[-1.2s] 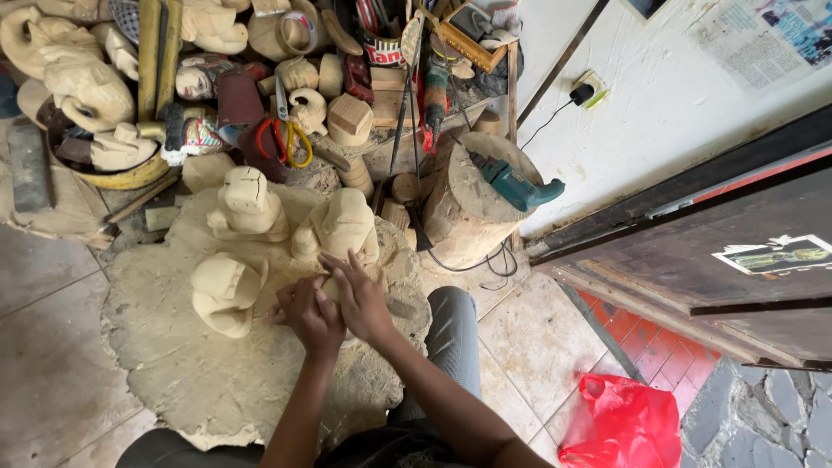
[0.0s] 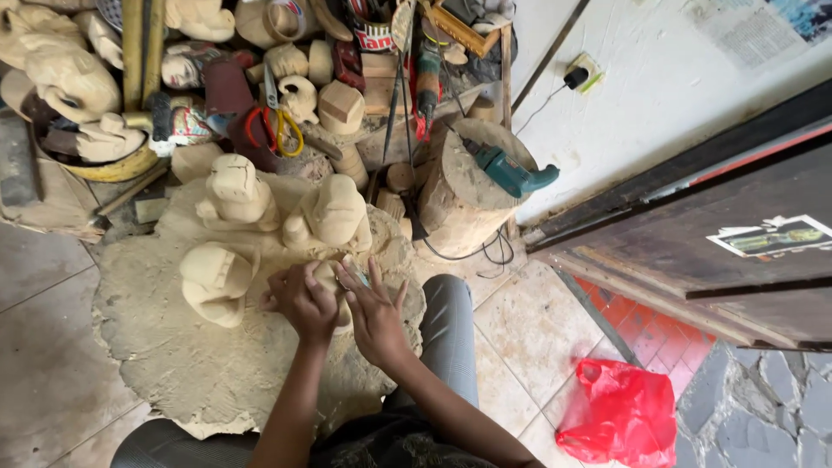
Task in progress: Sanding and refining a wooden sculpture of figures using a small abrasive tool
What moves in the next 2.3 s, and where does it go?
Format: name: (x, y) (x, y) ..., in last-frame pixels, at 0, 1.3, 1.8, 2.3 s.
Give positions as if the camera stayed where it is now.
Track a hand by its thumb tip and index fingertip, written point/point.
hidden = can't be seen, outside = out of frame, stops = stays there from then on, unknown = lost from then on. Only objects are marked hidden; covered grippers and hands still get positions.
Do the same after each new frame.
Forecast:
pale carved wooden figure: (330, 289) (300, 316) (291, 325) (291, 324)
small folded sandpaper piece: (356, 276) (357, 293) (361, 293) (355, 299)
left hand: (310, 277)/(319, 264) (265, 297)/(273, 292) (283, 321)/(283, 312) (233, 311)/(249, 293)
right hand: (350, 295)/(336, 267) (369, 296)/(357, 294) (380, 278)/(370, 271) (351, 297)/(350, 274)

